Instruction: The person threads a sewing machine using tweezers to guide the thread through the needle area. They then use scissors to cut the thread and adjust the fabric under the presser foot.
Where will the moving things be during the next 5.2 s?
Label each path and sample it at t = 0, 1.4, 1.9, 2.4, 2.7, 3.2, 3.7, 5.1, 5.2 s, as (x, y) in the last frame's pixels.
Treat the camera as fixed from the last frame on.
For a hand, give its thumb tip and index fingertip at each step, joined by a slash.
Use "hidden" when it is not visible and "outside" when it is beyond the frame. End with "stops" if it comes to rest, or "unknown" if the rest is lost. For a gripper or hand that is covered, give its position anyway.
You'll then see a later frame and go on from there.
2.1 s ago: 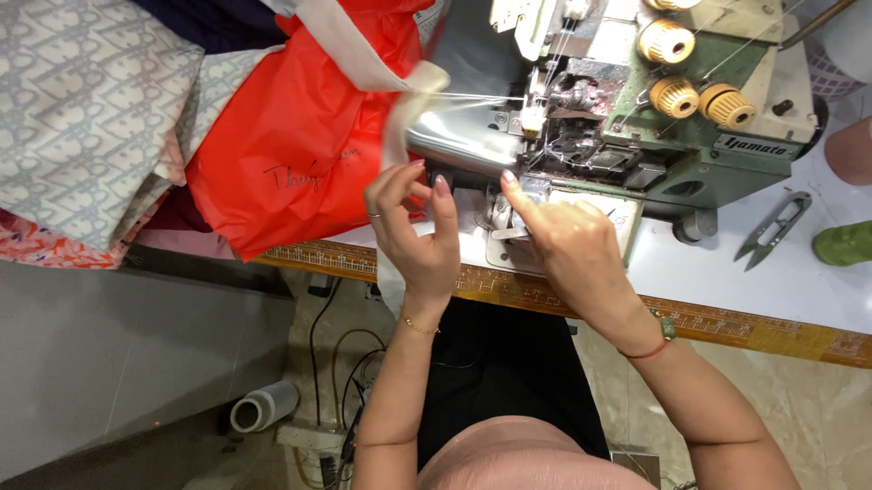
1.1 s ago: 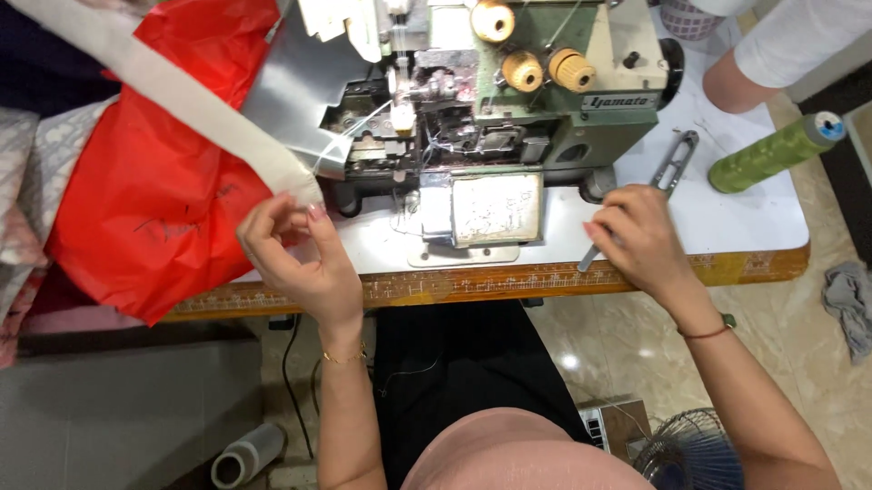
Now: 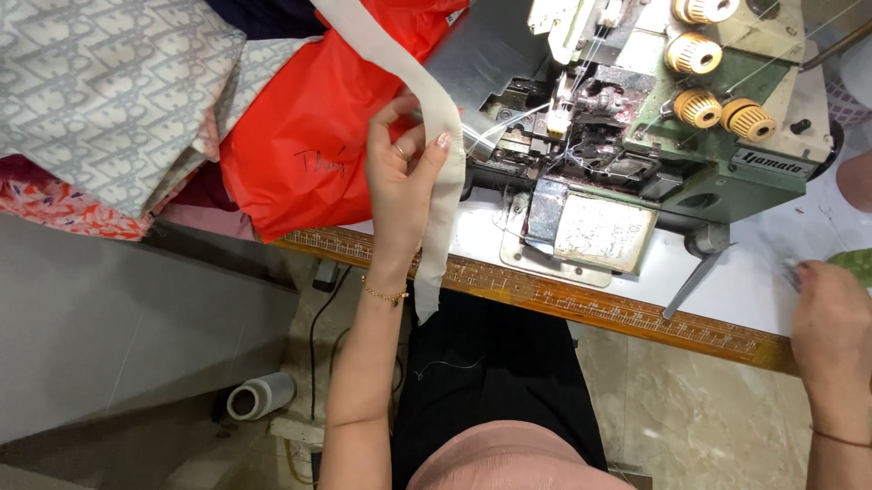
thread snips: (793, 275) (468, 141) (556, 204) (758, 270) (759, 283) (750, 273) (758, 271) (773, 292) (828, 284)
white fabric strip: (436, 116) (428, 111) (339, 106) (293, 144) (270, 163) (259, 110) stops
silver machine cover plate: (484, 75) (484, 75) (484, 75) (484, 75) (484, 75) (484, 34) outside outside outside
left hand: (445, 139)/(417, 101) (427, 135)/(407, 100) outside unknown
right hand: (799, 283)/(803, 286) (472, 170)/(503, 184) (564, 229)/(572, 209) (761, 299)/(762, 285) (770, 320)/(778, 306) (749, 294)/(753, 284) (757, 297)/(757, 285) (756, 322)/(777, 306) (711, 325)/(736, 293)

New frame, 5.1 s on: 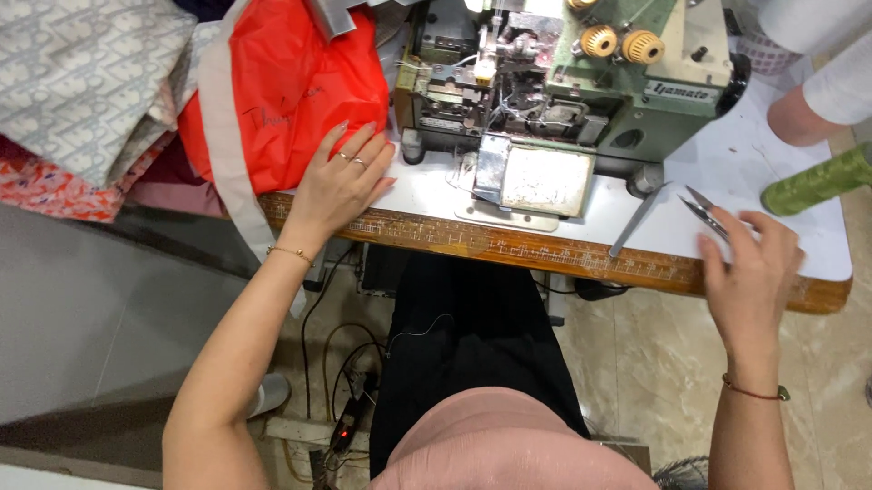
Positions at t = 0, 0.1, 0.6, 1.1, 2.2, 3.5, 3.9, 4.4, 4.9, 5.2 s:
metal tweezers: (635, 222) (635, 222) (650, 193) (436, 140) (460, 61) (468, 53) (470, 42) (482, 56) (477, 51) (439, 54)
thread snips: (710, 218) (716, 20) stops
left hand: (391, 180)/(388, 148) (391, 174)/(389, 147) (383, 133)/(386, 108) (432, 150)/(452, 162) (422, 11)/(423, 40) (416, 15)/(402, 20) outside/(404, 9) (436, 18)/(416, 23) (429, 15)/(407, 22) (394, 20)/(377, 34)
right hand: (698, 246)/(713, 227) (658, 253)/(673, 220) (629, 218)/(633, 203) (437, 113)/(421, 92) (293, 57)/outside (323, 70)/(311, 21) (333, 116)/(316, 66) (349, 144)/(330, 96) (359, 155)/(343, 111) (356, 126)/(341, 91)

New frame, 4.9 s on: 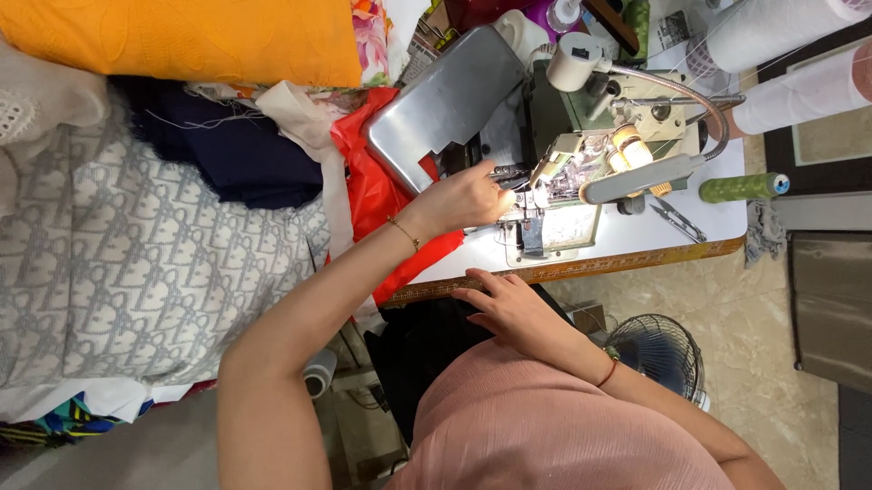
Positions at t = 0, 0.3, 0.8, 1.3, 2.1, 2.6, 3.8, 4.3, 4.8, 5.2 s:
metal tweezers: (516, 188) (487, 191) (461, 194) (460, 193) (460, 189) (461, 195) (509, 251) (562, 288) (562, 261) (529, 216)
left hand: (492, 191)/(478, 202) (468, 202)/(459, 216) (442, 214)/(437, 229) (440, 211)/(437, 227) (445, 211)/(439, 219) (448, 211)/(440, 219) (498, 278)/(492, 287) (507, 187)/(503, 181) (497, 179)/(489, 183) (495, 144)/(490, 139)
right hand: (473, 323)/(455, 293) (478, 321)/(461, 293) (697, 194)/(701, 189) (716, 133)/(722, 126) (714, 140)/(698, 132) (705, 128)/(700, 120) (510, 284)/(496, 263) (542, 269)/(543, 258) (546, 256)/(548, 250) (514, 212)/(514, 206)

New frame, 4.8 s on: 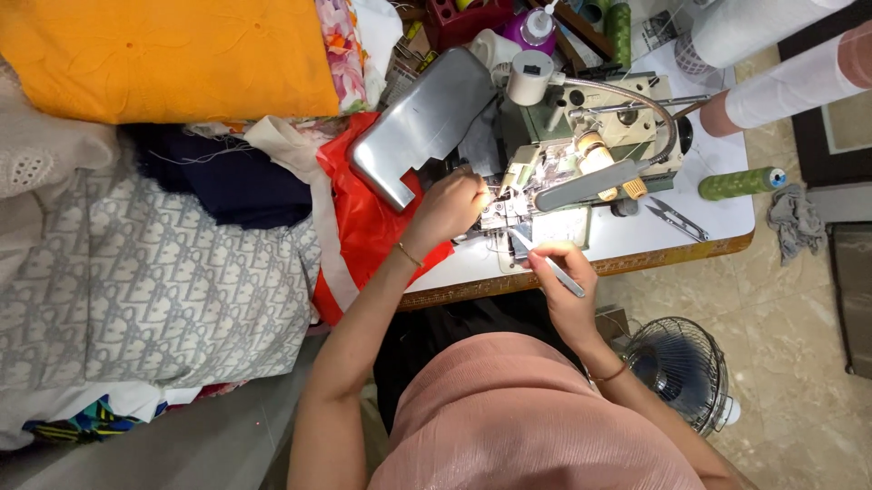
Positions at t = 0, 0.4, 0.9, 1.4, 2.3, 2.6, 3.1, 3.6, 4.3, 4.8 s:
metal tweezers: (549, 264) (516, 222) (524, 229) (539, 225) (529, 227) (528, 225) (541, 228) (551, 226) (546, 230) (544, 231)
left hand: (483, 190)/(476, 194) (477, 157)/(472, 153) (465, 199)/(454, 188) (481, 189)/(474, 191) (463, 214)/(456, 220) (466, 215)/(460, 221) (472, 218)/(461, 215) stops
right hand: (533, 260)/(535, 254) (500, 220)/(501, 214) (514, 231)/(510, 219) (534, 223)/(538, 212) (515, 223)/(510, 217) (513, 223)/(513, 218) (523, 217)/(537, 207) (532, 211)/(533, 214) (530, 214)/(527, 211) (527, 218)/(528, 213)

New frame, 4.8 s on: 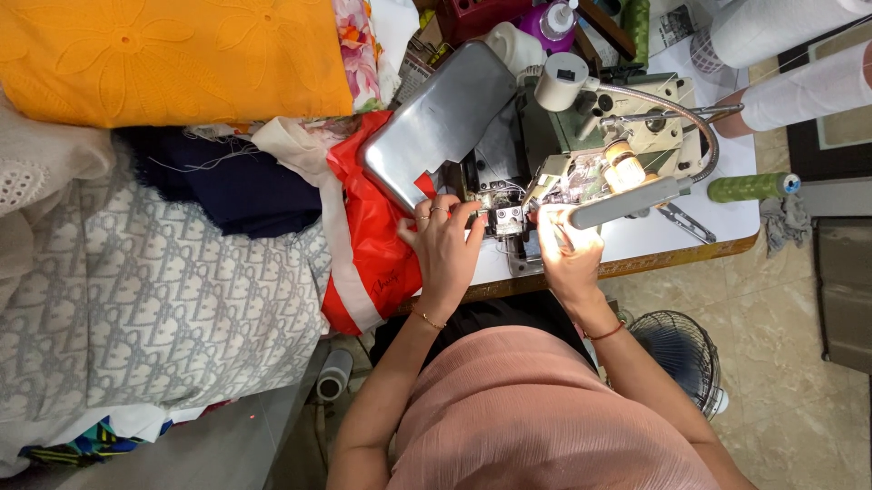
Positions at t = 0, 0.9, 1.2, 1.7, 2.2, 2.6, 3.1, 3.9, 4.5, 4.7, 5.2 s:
metal tweezers: (560, 233) (556, 230) (567, 231) (593, 256) (658, 257) (714, 230) (757, 180) (721, 165) (720, 172) (724, 165) (716, 153)
black machine handwheel: (706, 143) (706, 143) (706, 143) (706, 143) (706, 143) (706, 143) (706, 143) (697, 161) (694, 166) (697, 154) (694, 154)
left hand: (483, 219)/(475, 209) (484, 219)/(475, 211) (495, 219)/(487, 206) (515, 216)/(512, 214) (494, 204)/(495, 210) (412, 213)/(416, 221) (455, 235)/(433, 217) (513, 212)/(508, 205) stops
right hand: (543, 219)/(544, 213) (540, 222)/(546, 218) (551, 221)/(552, 216) (582, 249)/(595, 251) (640, 242)/(651, 247) (715, 218)/(720, 215) (747, 183)/(747, 169) (712, 154)/(702, 149) (714, 160)/(698, 161) (713, 156)/(698, 151) (704, 148)/(692, 150)

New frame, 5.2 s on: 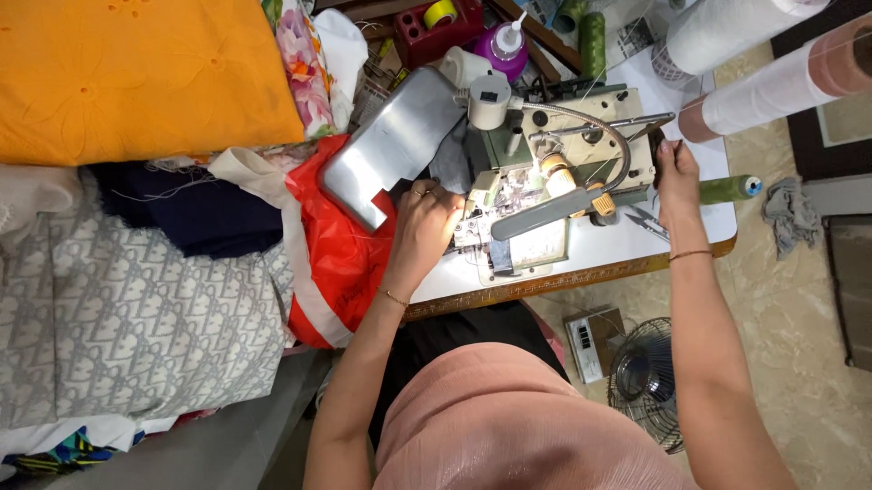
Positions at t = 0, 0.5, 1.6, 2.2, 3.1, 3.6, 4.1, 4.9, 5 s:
metal tweezers: (677, 147) (683, 162) hidden (484, 43) (610, 167) (701, 255) (607, 239) stops
thread snips: (647, 223) (647, 223) (647, 223) (647, 223) (647, 223) (647, 223) (647, 223) (670, 237) (674, 231)
black presser foot arm: (478, 158) (478, 158) (478, 158) (478, 158) (468, 172) (445, 159) stops
left hand: (461, 208)/(456, 204) (454, 208)/(448, 210) (514, 243)/(471, 212) (509, 230)/(475, 211) (470, 223)/(461, 212) (428, 196)/(419, 187) (471, 216)/(466, 204) (489, 224)/(479, 205) (490, 226)/(486, 200)
right hand: (665, 143)/(654, 146) (672, 156)/(664, 160) (489, 35)/(502, 46) (487, 64)/(496, 54) unknown

